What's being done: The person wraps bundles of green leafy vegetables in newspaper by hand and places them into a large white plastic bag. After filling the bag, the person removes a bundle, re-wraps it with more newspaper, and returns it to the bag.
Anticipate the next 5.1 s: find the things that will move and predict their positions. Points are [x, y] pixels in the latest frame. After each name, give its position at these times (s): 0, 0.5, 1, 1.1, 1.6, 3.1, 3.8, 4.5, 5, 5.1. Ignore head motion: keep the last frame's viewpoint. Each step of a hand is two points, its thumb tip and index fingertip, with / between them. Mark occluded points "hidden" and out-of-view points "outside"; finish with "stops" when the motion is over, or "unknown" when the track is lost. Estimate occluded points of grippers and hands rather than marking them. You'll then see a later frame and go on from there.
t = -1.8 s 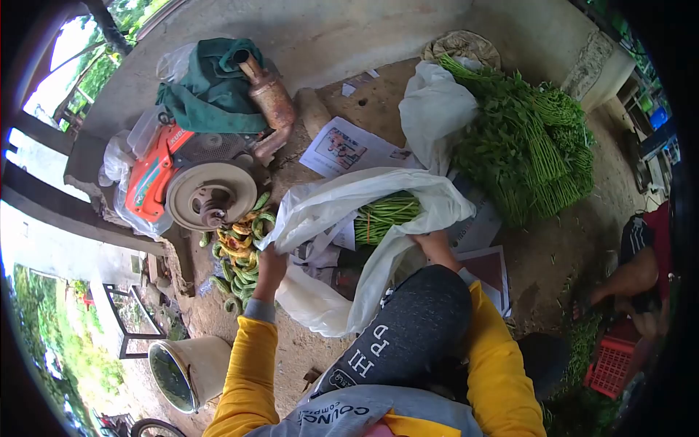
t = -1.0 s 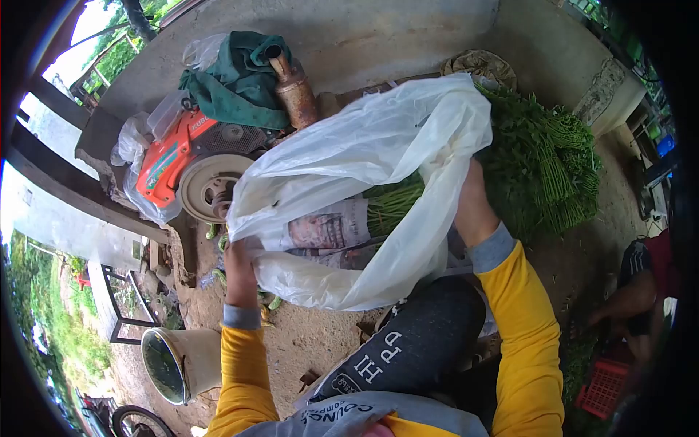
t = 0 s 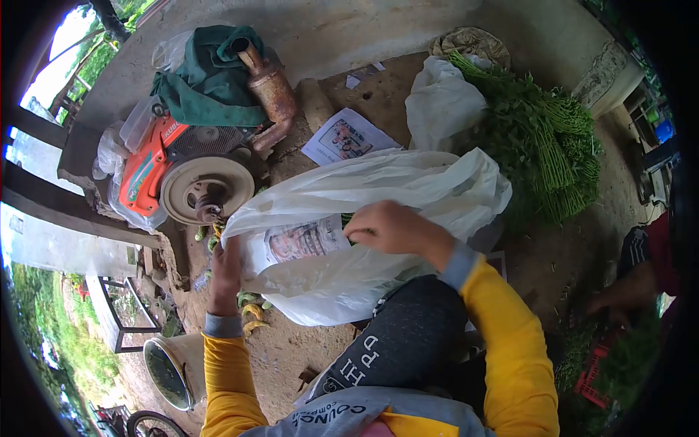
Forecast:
large white plastic bag: [355, 235] [338, 229] [365, 208] stops
newspaper sheet with red picture: [494, 268] [494, 268] [494, 268] [494, 268] [465, 293] [489, 285] [505, 283] [514, 280] stops
bundle of leafy greens: hidden hidden [540, 147] [540, 147] [540, 147] [540, 147] [545, 140] [510, 299] [503, 303] [502, 304]
newspaper-wrapped bundle of greens: [322, 237] [340, 223] [373, 208] stops
left hand: [233, 234]/[241, 227] [216, 230]/[221, 225] [402, 236]/[415, 190] [479, 261]/[494, 229] [440, 274]/[432, 257] [459, 271]/[451, 269] [465, 285]/[466, 276] [464, 279]/[464, 277] stops
right hand: [370, 233]/[357, 222] [371, 223]/[366, 203] [526, 256]/[526, 255] [520, 281]/[524, 281] [502, 307]/[503, 307] [544, 239]/[558, 219] [563, 167]/[575, 151] [525, 347]/[539, 330] [498, 332]/[526, 311] [501, 329]/[525, 310]

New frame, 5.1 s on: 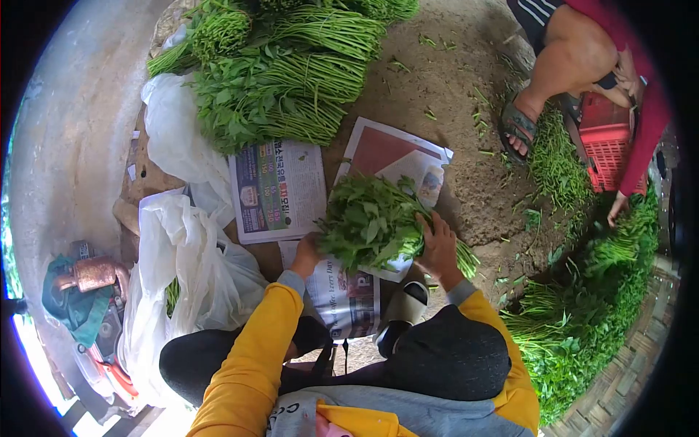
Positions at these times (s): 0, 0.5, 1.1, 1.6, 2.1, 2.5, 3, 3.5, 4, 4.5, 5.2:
newspaper sheet with red picture: [395, 180] [393, 180] [394, 181] [395, 180] [400, 178] [400, 174] [392, 170] [393, 171] [385, 162] [396, 164] [388, 171]
bundle of leafy greens: [391, 225] [395, 234] [401, 235] [401, 235] [406, 228] [408, 223] [410, 221] [402, 218] [406, 214] [415, 219] [432, 214]
left hand: [325, 237]/[328, 233] [324, 239]/[327, 236] [333, 258]/[340, 256] [337, 238]/[345, 234] [347, 236]/[351, 232] [398, 261]/[416, 244] [400, 227]/[417, 208] [402, 228]/[414, 210] [402, 228]/[414, 209] [401, 227]/[414, 208] [402, 216]/[415, 193]
right hand: [413, 255]/[420, 213] [426, 258]/[428, 225] [405, 255]/[400, 225] [390, 276]/[397, 239] [413, 247]/[400, 224] [412, 240]/[408, 217] [437, 176]/[431, 176] [362, 160]/[357, 154] [415, 85]/[413, 88] [407, 265]/[417, 231] [418, 233]/[425, 202]

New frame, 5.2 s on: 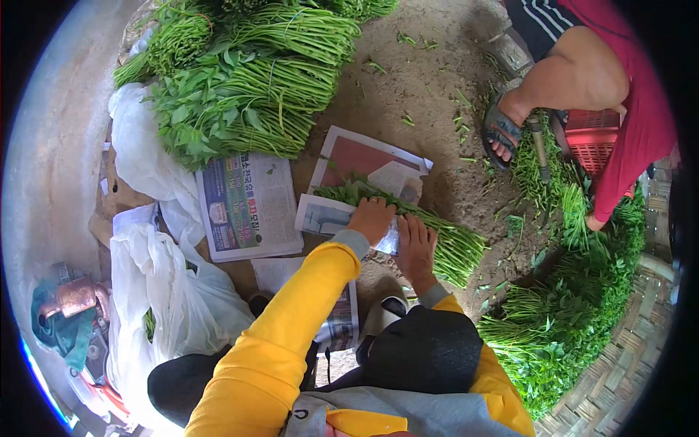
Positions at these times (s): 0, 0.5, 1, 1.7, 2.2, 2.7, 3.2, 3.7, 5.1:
large white plastic bag: [169, 306] [169, 306] [169, 306] [169, 306] [169, 306] [169, 306] [169, 306] [188, 310] [178, 329]
newspaper sheet with red picture: [360, 188] [362, 183] [360, 174] [360, 174] [356, 168] [355, 175] [354, 150] hidden [156, 393]
bundle of leafy greens: [410, 227] [422, 220] [429, 204] [441, 197] [441, 192] [442, 205] [415, 239] [85, 307] [149, 364]
left hand: [378, 231]/[390, 206] [377, 220]/[396, 198] [366, 213]/[377, 194] [362, 227]/[351, 212] [375, 202]/[375, 197] [346, 248]/[342, 230] [130, 375]/[96, 345] [129, 378]/[124, 372] [112, 399]/[112, 393]
right hand: [395, 249]/[401, 218] [403, 242]/[406, 202] [400, 232]/[399, 181] [396, 211]/[396, 166] [398, 204]/[398, 152] [395, 210]/[398, 172] [388, 205]/[387, 160] unknown

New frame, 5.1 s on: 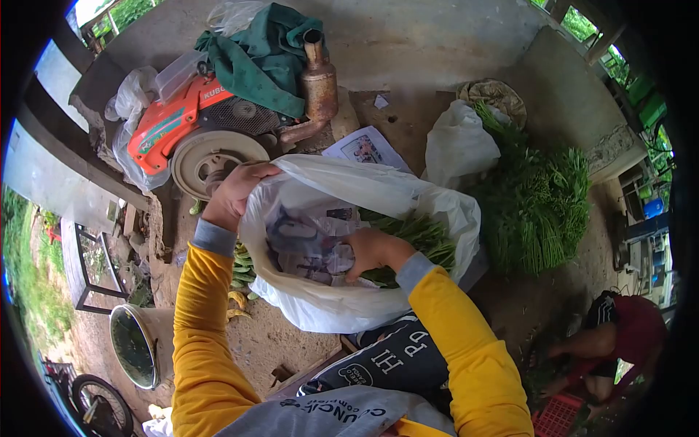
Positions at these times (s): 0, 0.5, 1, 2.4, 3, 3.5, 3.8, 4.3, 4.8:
large white plastic bag: [355, 240] [362, 244] [352, 242] [445, 236] stops
newspaper sheet with red picture: [311, 243] [327, 238] [342, 234] hidden hidden hidden hidden hidden hidden
newspaper sheet with coffee ad: hidden hidden hidden [409, 339] [466, 353] [503, 330] [482, 320] [493, 328] [493, 328]
bundle of leafy greens: [533, 180] [533, 180] [533, 180] [533, 180] [533, 180] [533, 180] [533, 180] [535, 176] [530, 266]
left hand: [275, 168]/[288, 171] [270, 173]/[278, 171] [258, 185]/[265, 178] [492, 303]/[503, 295] [488, 297]/[503, 288] [536, 223]/[540, 196] [545, 203]/[545, 171] [540, 168]/[533, 155] [501, 301]/[515, 300]
right hand: [352, 280]/[344, 249] [345, 289]/[345, 274] [346, 269]/[348, 242] [427, 324]/[426, 325] [493, 336]/[498, 334] [521, 331]/[522, 330] [502, 336]/[508, 334] [519, 338]/[517, 333] [527, 297]/[513, 275]

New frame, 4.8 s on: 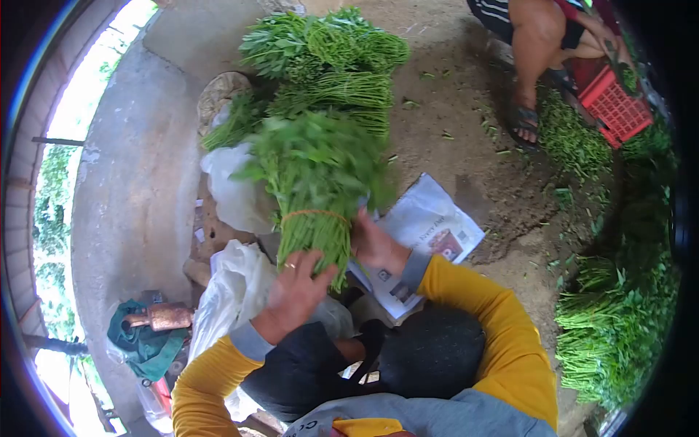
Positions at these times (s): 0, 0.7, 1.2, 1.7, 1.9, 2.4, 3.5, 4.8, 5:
newspaper sheet with coffee ad: [421, 240] [417, 244] [419, 240] [422, 226] [426, 195] [437, 210] stops
bundle of leafy greens: [317, 191] [512, 221] [508, 238] [512, 238] [533, 226] [541, 188] [447, 235] [458, 232] [452, 236]
left hand: [320, 286]/[329, 264] [358, 265]/[344, 243] [364, 259]/[359, 261] [383, 217]/[387, 214] [385, 167]/[391, 158] [396, 237]/[395, 235] [397, 259]/[400, 255] [406, 266]/[412, 266] [407, 267]/[412, 265]
right hand: [363, 204]/[329, 214] [516, 262]/[538, 231] [513, 276]/[538, 255] [521, 270]/[527, 258] [537, 265]/[539, 256] [551, 255]/[564, 239] [488, 263]/[490, 231] [471, 243]/[477, 219] [469, 250]/[479, 226]

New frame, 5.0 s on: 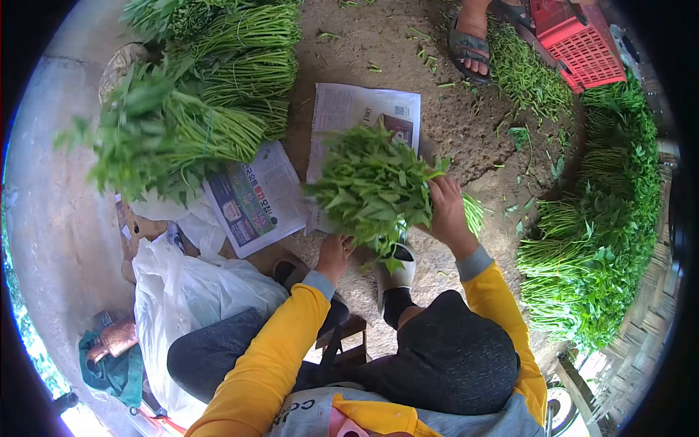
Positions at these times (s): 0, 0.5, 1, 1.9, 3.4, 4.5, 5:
newspaper sheet with coffee ad: [364, 153] [361, 156] [361, 155] [362, 153] [365, 143] [359, 137] [358, 136]
bundle of leafy greens: [388, 191] [383, 204] [382, 207] [386, 197] [396, 174] [417, 160] [421, 148]
left hand: [339, 230]/[345, 225] [345, 237]/[350, 228] [342, 228]/[349, 221] [345, 227]/[346, 218] [383, 201]/[398, 178] [377, 181]/[382, 158] [376, 161]/[388, 133]
right hand: [412, 210]/[423, 180] [402, 220]/[405, 195] [400, 234]/[394, 210] [383, 238]/[385, 199] [394, 209]/[396, 175] [393, 189]/[393, 137] [395, 172]/[397, 144]

